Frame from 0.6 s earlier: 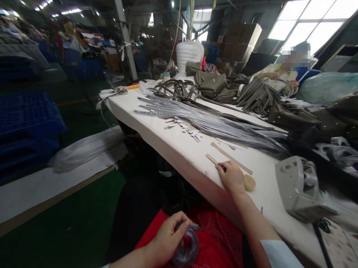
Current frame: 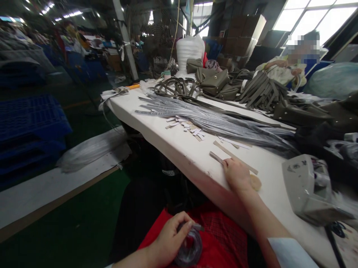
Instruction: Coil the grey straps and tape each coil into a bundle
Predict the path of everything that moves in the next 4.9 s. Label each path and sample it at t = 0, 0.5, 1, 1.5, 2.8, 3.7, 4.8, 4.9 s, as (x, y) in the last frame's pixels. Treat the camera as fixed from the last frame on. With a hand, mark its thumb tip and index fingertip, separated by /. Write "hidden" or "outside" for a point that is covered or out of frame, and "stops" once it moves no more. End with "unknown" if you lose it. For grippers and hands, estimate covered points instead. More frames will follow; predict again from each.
grey strap in clear wrap: (189, 246) (189, 245) (189, 244) (190, 245) (189, 256) (187, 257) (193, 264) (192, 265)
brown and white paper strip: (219, 160) (218, 165) (218, 164) (220, 163) outside (201, 264) (197, 238) (197, 239)
left hand: (193, 223)/(193, 231) (194, 220)/(194, 228) (194, 221)/(194, 229) (194, 222)/(193, 230) (193, 231)/(195, 234) (189, 229)/(193, 235) (196, 240)/(196, 247) (196, 238)/(195, 248)
right hand: (224, 161)/(223, 166) (221, 167)/(220, 167) (223, 165)/(221, 169) (223, 164)/(223, 168) outside (201, 257)/(206, 266) (195, 228)/(194, 233) (198, 230)/(194, 235)

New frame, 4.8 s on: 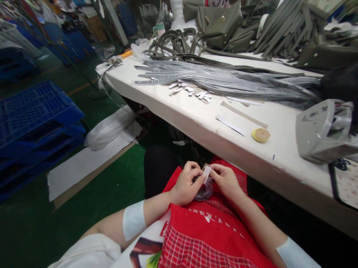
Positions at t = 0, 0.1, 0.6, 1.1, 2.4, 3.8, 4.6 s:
grey strap in clear wrap: (204, 190) (204, 191) (205, 193) (205, 191) hidden (206, 156) (207, 161)
brown and white paper strip: (206, 173) (207, 174) (207, 176) (209, 181) hidden (207, 160) (208, 162)
left hand: (206, 176)/(207, 181) (206, 176)/(206, 182) (206, 181)/(203, 177) (211, 186)/(207, 182) unknown
right hand: (205, 170)/(204, 174) (207, 171)/(204, 175) (209, 179)/(206, 181) (212, 184)/(210, 185) (349, 152)/(340, 155) (213, 170)/(220, 179) (209, 167)/(216, 176)

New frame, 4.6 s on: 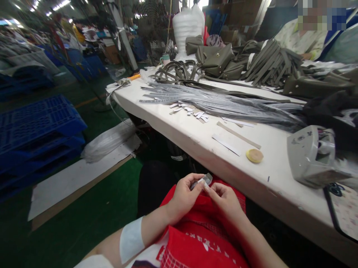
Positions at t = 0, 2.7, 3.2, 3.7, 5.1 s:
grey strap in clear wrap: hidden hidden (231, 104) (228, 88) (183, 172)
right hand: (205, 187)/(212, 198) (242, 111)/(240, 113) (232, 107)/(230, 104) (231, 91)/(231, 92) (185, 152)/(185, 155)

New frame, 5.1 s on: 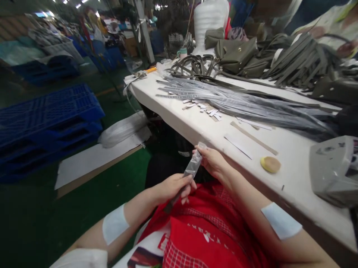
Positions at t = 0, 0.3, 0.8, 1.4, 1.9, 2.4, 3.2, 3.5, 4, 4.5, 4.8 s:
grey strap in clear wrap: (192, 167) (183, 196) (197, 183) (195, 166) (206, 161) (185, 164) (183, 165) (202, 165) (182, 164) (194, 163) (182, 157)
left hand: (194, 175)/(196, 189) (200, 188)/(196, 203) (188, 184)/(179, 192) (187, 160)/(193, 167) (200, 168)/(201, 176) (176, 147)/(189, 150) (173, 145)/(188, 146) (191, 163)/(191, 170) (176, 148)/(187, 142) (188, 151)/(197, 173) (175, 141)/(185, 138)
right hand: (196, 148)/(196, 150) (195, 175)/(194, 180) (203, 172)/(214, 183) (196, 181)/(197, 182) (219, 146)/(219, 168) (181, 185)/(183, 194) (180, 187)/(180, 198) (208, 161)/(207, 165) (184, 190)/(185, 200) (203, 165)/(197, 155) (186, 179)/(185, 188)

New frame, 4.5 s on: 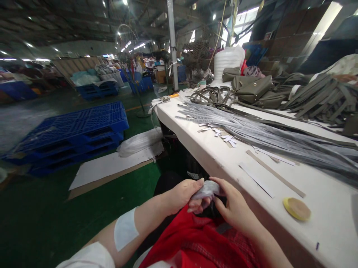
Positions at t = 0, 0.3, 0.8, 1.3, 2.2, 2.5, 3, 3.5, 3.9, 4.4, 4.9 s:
grey strap in clear wrap: (206, 190) (196, 181) (206, 193) (210, 184) (216, 199) (220, 255) (211, 258) (202, 248) stops
brown and white paper strip: (256, 180) (256, 180) (256, 180) (256, 180) (256, 180) (256, 180) (256, 180) (249, 174) (249, 172) (251, 172) (267, 163)
brown and white paper strip: hidden hidden hidden hidden hidden hidden hidden hidden hidden (249, 173) (255, 178)
left hand: (202, 176)/(209, 202) (191, 165)/(200, 162) (204, 180)/(204, 202) (206, 174)/(213, 180) (209, 183)/(215, 186) (224, 229)/(227, 222) (219, 236)/(220, 245) (207, 227)/(207, 237) (208, 225)/(209, 236) (208, 224)/(209, 234) (210, 224)/(209, 232)
right hand: (216, 194)/(210, 181) (197, 206)/(195, 217) (219, 190)/(219, 198) (213, 192)/(203, 188) (221, 205)/(215, 199) (221, 248)/(220, 248) (214, 249)/(212, 246) (254, 180)/(255, 181) (257, 177)/(257, 184) (258, 178)/(258, 182) (275, 173)/(271, 170)

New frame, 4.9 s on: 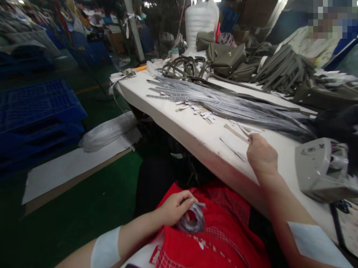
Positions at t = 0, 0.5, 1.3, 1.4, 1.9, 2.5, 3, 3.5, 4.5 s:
grey strap in clear wrap: (192, 218) (193, 219) (195, 218) (194, 218) (192, 219) (194, 224) (197, 224) (200, 226) (205, 220)
brown and white paper strip: (244, 132) (210, 217) (205, 230) (207, 231) hidden hidden (203, 212) (205, 210) (210, 202)
left hand: (198, 199)/(197, 204) (197, 199)/(200, 204) (197, 199)/(200, 203) (197, 199)/(200, 203) (198, 200)/(202, 204) (200, 203)/(206, 207) (201, 204)/(206, 209) (205, 209)/(206, 218) (209, 204)/(208, 203)
right hand: (250, 141)/(246, 139) (212, 213)/(221, 221) (209, 227)/(215, 238) (211, 227)/(218, 240) (197, 219)/(200, 223) (197, 211)/(200, 211) (203, 211)/(206, 214) (205, 196)/(207, 205) (210, 201)/(211, 210)

